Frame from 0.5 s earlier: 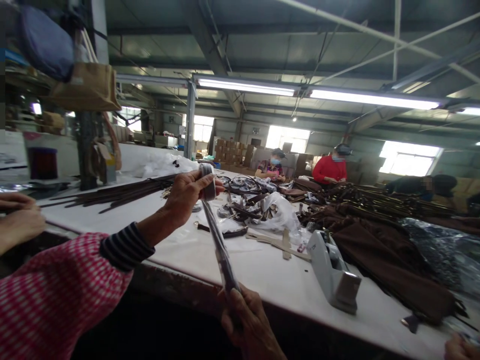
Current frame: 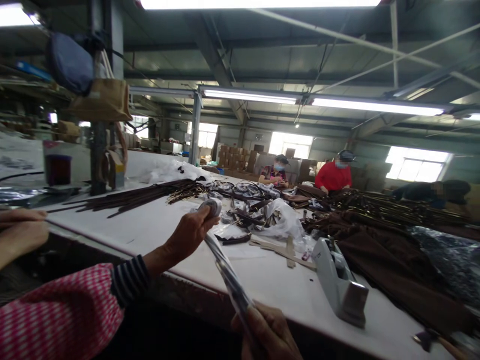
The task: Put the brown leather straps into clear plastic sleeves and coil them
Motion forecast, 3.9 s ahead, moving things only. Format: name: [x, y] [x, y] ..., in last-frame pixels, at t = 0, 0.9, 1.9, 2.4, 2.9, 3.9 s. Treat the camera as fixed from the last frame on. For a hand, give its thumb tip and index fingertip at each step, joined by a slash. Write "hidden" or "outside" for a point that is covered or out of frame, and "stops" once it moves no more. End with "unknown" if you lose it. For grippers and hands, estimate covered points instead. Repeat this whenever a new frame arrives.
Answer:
brown strap in clear plastic sleeve: [212, 218] [220, 257] [230, 259] [232, 261] [240, 268] [242, 259]
left hand: [220, 219]/[215, 224] [230, 236]/[226, 257] [221, 233]/[224, 258] [225, 236]/[228, 245] [240, 274]/[238, 278] [242, 270]/[243, 271]

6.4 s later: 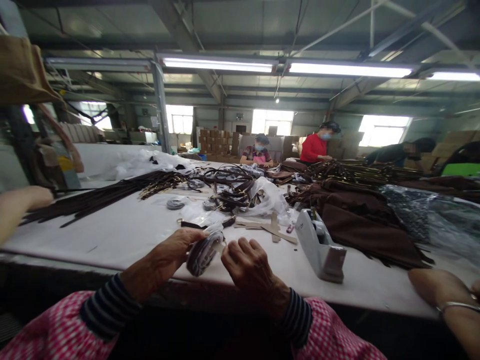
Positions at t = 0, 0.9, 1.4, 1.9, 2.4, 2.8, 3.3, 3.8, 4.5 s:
brown strap in clear plastic sleeve: [205, 252] [227, 248] [225, 252] [226, 251] [218, 266] [202, 281] [198, 275] [230, 236] [242, 234]
left hand: [216, 241]/[214, 246] [230, 258]/[232, 262] [230, 244]/[230, 244] [228, 260]/[228, 254] [212, 279]/[221, 276] [203, 288]/[202, 286] [202, 260]/[194, 271] [232, 242]/[230, 241] [243, 241]/[243, 239]
right hand: [228, 256]/[227, 260] [235, 260]/[232, 265] [232, 254]/[230, 252] [229, 253]/[228, 257] [221, 269]/[223, 274] [204, 288]/[203, 292] [215, 277]/[197, 254] [340, 230]/[336, 231] [332, 237]/[337, 244]

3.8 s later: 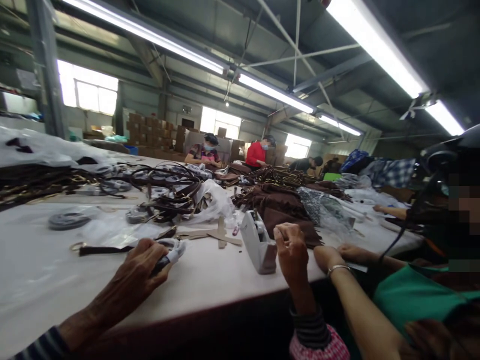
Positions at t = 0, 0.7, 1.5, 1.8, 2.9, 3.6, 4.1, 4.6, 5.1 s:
brown strap in clear plastic sleeve: [167, 255] [183, 248] [171, 239] [171, 239] [156, 257] [141, 278] hidden hidden hidden
left hand: [169, 262]/[167, 261] [184, 256]/[184, 253] [173, 239]/[172, 243] [173, 240]/[173, 244] [161, 236]/[157, 251] [136, 232]/[139, 232] [137, 246]/[136, 253] [141, 252]/[136, 253] [107, 238]/[108, 244]
right hand: [275, 229]/[273, 230] [269, 235]/[272, 240] [267, 257]/[277, 273] [193, 242]/[200, 256] [163, 244]/[173, 261] [166, 256]/[157, 256] unknown

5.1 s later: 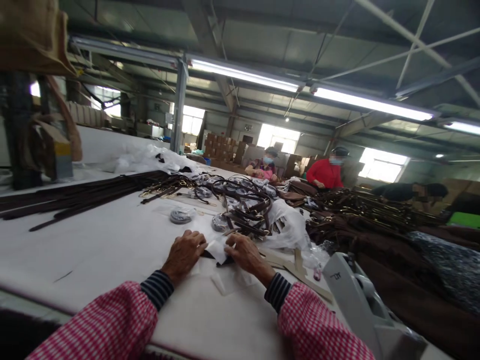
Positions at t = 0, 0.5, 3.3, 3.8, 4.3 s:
clear plastic sleeve: [216, 249] [204, 243] hidden [106, 342] outside
left hand: [205, 243]/[204, 248] [185, 250]/[188, 243] unknown
right hand: [226, 249]/[225, 247] [228, 254]/[226, 257] [210, 259]/[207, 255] [211, 259]/[208, 255] [171, 329]/[167, 304]

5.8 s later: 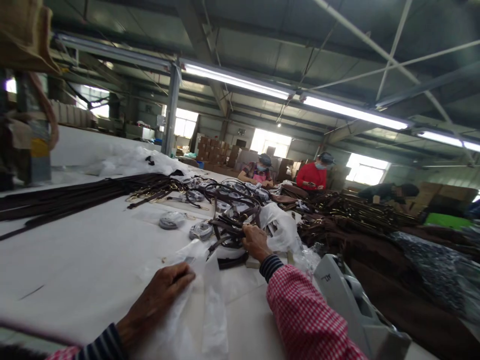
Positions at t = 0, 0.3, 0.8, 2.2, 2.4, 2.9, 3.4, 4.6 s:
clear plastic sleeve: [195, 300] [194, 294] [176, 351] outside outside outside outside outside
brown leather strap with metal buckle: [231, 229] [231, 216] [219, 281] [189, 305] [196, 300] [193, 315] [181, 355] outside
left hand: [198, 271]/[189, 288] [189, 262]/[185, 272] [195, 346]/outside outside outside outside outside outside
right hand: [244, 239]/[240, 235] [238, 223]/[236, 222] [234, 292]/[233, 291] [222, 222]/[210, 248] [224, 225]/[213, 249] [223, 231]/[211, 257] [223, 247]/[209, 263] [172, 330]/outside

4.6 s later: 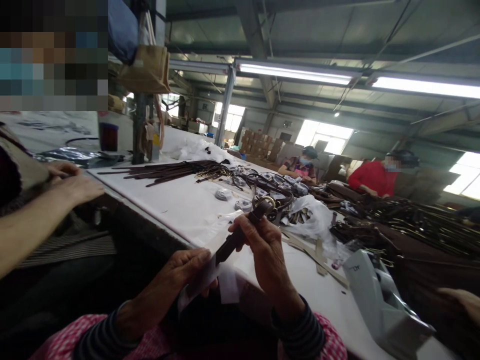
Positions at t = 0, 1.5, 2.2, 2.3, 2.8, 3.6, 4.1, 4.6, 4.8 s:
clear plastic sleeve: [197, 286] [229, 294] [231, 286] [231, 287] [226, 290] [229, 291] [229, 294] [223, 309] [225, 311]
brown leather strap with metal buckle: [239, 237] [271, 276] [260, 265] [259, 270] [255, 283] [248, 285] [258, 280] [254, 292] [251, 293]
left hand: [214, 254]/[215, 280] [244, 325]/[234, 315] [249, 311]/[240, 310] [249, 315]/[242, 310] [244, 320]/[233, 310] [254, 320]/[253, 273] [231, 328]/[226, 321] [220, 353]/[211, 341] [224, 357]/[213, 345]
right hand: [241, 216]/[236, 229] [259, 284]/[262, 276] [256, 265]/[244, 264] [252, 273]/[238, 271] [266, 278]/[259, 280] [251, 285]/[241, 276] [267, 270]/[259, 269] [266, 274]/[265, 272] [262, 275]/[261, 274]

